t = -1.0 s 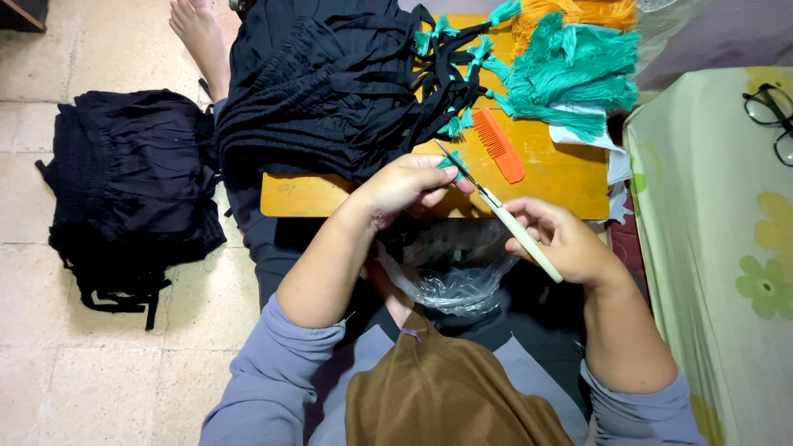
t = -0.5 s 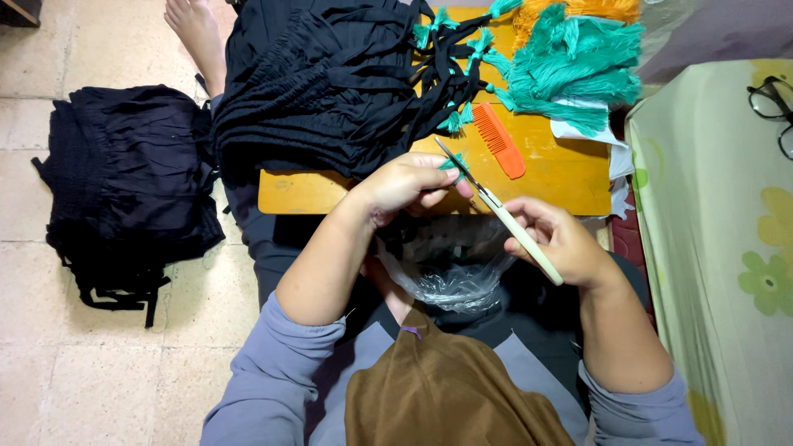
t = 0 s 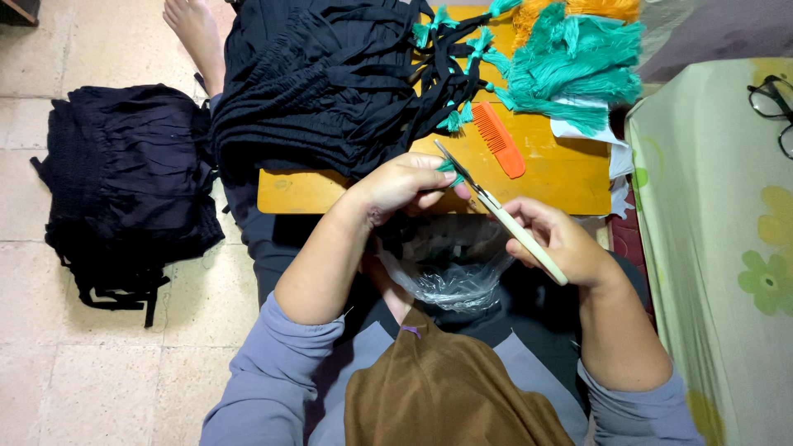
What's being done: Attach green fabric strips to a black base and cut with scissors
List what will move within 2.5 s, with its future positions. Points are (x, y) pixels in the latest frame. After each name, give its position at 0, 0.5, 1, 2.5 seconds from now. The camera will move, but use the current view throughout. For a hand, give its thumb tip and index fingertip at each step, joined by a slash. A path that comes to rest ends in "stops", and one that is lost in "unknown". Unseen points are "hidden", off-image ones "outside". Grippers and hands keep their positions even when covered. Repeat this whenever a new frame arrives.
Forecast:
scissors with cream handles: (502, 213) (508, 213) (503, 212) (526, 209)
small green tassel: (451, 171) (446, 163) (446, 153) (446, 173)
left hand: (454, 177)/(464, 193) (448, 166)/(460, 183) (454, 156)/(459, 174) (444, 161)/(459, 177)
right hand: (503, 246)/(498, 221) (508, 241)/(499, 226) (506, 240)/(498, 226) (522, 239)/(525, 206)

